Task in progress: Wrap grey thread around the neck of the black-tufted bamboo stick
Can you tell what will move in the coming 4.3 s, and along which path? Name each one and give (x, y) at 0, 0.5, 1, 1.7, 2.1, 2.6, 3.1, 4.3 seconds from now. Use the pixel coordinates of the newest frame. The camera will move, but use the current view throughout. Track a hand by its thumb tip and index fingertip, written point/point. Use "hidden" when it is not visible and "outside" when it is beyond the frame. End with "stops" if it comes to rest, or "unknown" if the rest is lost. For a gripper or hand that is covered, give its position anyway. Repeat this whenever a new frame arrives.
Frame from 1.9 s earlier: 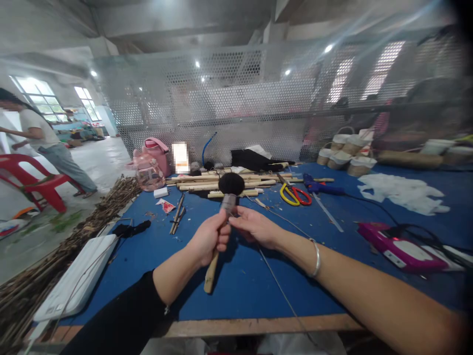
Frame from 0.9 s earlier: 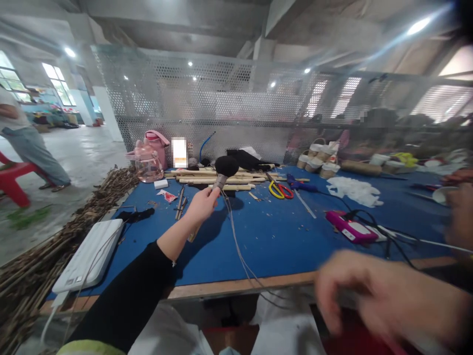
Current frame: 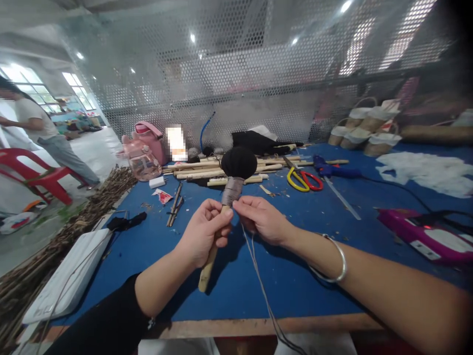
grey thread: (256, 266) (259, 263) (272, 256) (274, 260) (276, 254) (274, 247) (277, 243) (275, 247)
left hand: (236, 211)/(222, 212) (240, 216)/(232, 210) (235, 210)/(226, 208) (233, 210)/(239, 217) (238, 216)/(230, 203) (232, 208)/(224, 200) (233, 208)/(228, 202) (233, 207)/(227, 206)
right hand: (233, 202)/(243, 215) (231, 205)/(236, 210) (239, 204)/(241, 212) (236, 204)/(234, 201) (235, 201)/(236, 201) (237, 201)/(236, 206) (240, 197)/(241, 204) (236, 203)/(238, 208)

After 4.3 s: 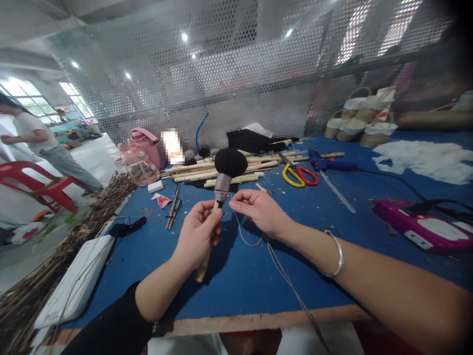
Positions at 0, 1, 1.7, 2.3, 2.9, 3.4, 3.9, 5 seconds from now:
black-tufted bamboo stick: (217, 208) (225, 211) (216, 208) (225, 215) (219, 207) (228, 213) (227, 210) (179, 191)
grey thread: (267, 245) (264, 248) (262, 240) (260, 243) (262, 243) (263, 248) (264, 244) (264, 254)
left hand: (224, 208)/(220, 207) (225, 211)/(228, 212) (221, 204)/(222, 211) (225, 212)/(235, 216) (226, 212)/(221, 201) (228, 213)/(235, 215) (232, 220)/(227, 209) (186, 185)/(193, 190)
right hand: (228, 204)/(231, 208) (225, 205)/(229, 205) (231, 201)/(235, 204) (227, 201)/(229, 204) (228, 203)/(235, 210) (230, 205)/(229, 204) (224, 205)/(228, 206) (223, 232)/(224, 234)

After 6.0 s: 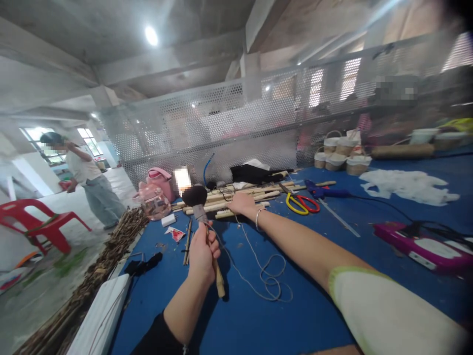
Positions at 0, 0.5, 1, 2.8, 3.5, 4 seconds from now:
grey thread: (265, 276) (267, 274) (273, 273) hidden (278, 264) (276, 266)
right hand: (229, 205)/(233, 205) (227, 157)/(224, 165) (255, 91)/(252, 107) unknown

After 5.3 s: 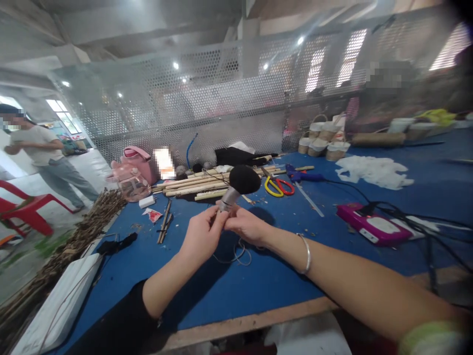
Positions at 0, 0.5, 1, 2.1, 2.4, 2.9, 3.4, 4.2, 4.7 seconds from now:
black-tufted bamboo stick: (222, 211) (213, 219) (212, 223) (215, 220) (219, 223) (219, 216) (211, 213) (217, 214) (214, 220)
left hand: (225, 214)/(228, 216) (220, 217)/(216, 219) (218, 218)/(214, 222) (220, 218)/(222, 223) (219, 219)/(228, 225) (224, 225)/(219, 212) (219, 219)/(213, 210) (226, 227)/(216, 217) (220, 216)/(221, 221)
right hand: (224, 227)/(220, 212) (222, 211)/(237, 223) (220, 212)/(233, 223) (224, 211)/(229, 216) (224, 212)/(223, 210) (221, 211)/(221, 211) (225, 209)/(230, 214) (217, 212)/(216, 212) (221, 213)/(226, 218)

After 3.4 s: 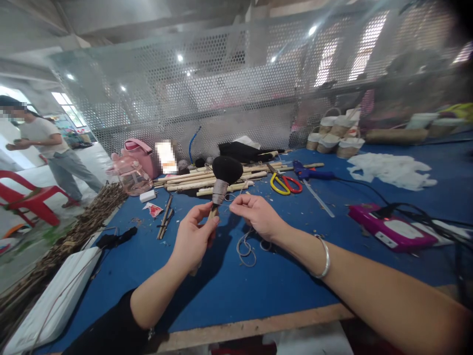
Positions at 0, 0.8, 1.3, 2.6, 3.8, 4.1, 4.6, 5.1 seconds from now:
black-tufted bamboo stick: (214, 209) (219, 211) (216, 218) (222, 212) (220, 216) (219, 218) (226, 216) (221, 214)
left hand: (221, 216)/(215, 206) (229, 224)/(218, 213) (223, 213)/(224, 219) (227, 220)/(226, 214) (224, 215)/(225, 218) (222, 214)/(225, 218) (225, 219)/(225, 215) (226, 218)/(227, 215)
right hand: (228, 206)/(234, 211) (219, 209)/(219, 208) (224, 210)/(229, 215) (225, 210)/(223, 209) (230, 207)/(234, 209) (225, 209)/(233, 210) (225, 210)/(231, 211) (225, 210)/(226, 206)

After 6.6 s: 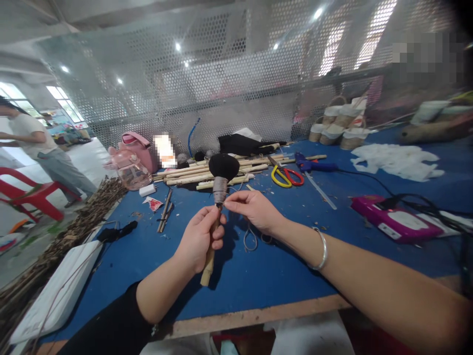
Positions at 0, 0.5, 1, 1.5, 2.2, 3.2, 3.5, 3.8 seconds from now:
black-tufted bamboo stick: (217, 211) (220, 221) (223, 214) (214, 213) (221, 214) (224, 214) (223, 214) (222, 208)
grey thread: (251, 237) (247, 237) (244, 241) (243, 233) (244, 236) (245, 233) (244, 234) (245, 229)
left hand: (220, 206)/(221, 212) (220, 210)/(228, 215) (229, 222)/(223, 210) (220, 206)/(220, 212) (217, 211)/(228, 218) (228, 212)/(228, 222) (231, 223)/(224, 217) (228, 213)/(223, 217)

